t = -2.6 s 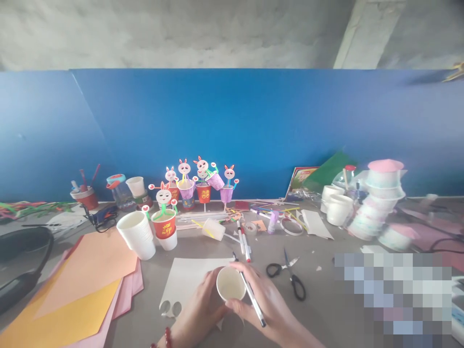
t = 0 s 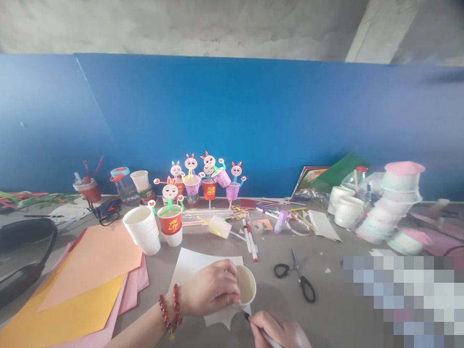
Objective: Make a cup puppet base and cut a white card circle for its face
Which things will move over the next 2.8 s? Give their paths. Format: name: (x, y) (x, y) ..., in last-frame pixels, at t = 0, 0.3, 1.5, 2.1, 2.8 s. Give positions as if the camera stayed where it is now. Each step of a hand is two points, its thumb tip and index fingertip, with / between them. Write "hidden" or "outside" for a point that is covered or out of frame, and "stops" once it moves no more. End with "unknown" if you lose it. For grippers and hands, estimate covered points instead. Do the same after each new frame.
black and white pen: hidden (299, 317) (258, 275) (243, 234) (209, 246)
left hand: (242, 302)/(239, 310) (243, 299)/(238, 309) (240, 292)/(237, 307) (239, 301)/(237, 313) (242, 304)/(241, 313)

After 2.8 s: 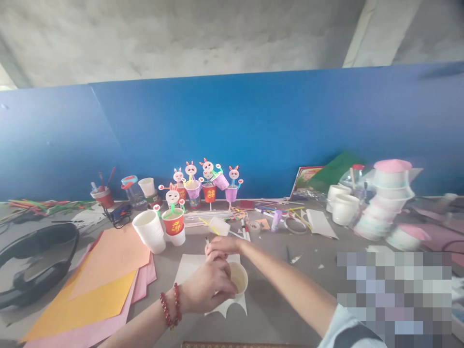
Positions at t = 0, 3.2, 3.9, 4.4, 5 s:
black and white pen: (209, 245) hidden (205, 246) (224, 245) (246, 250)

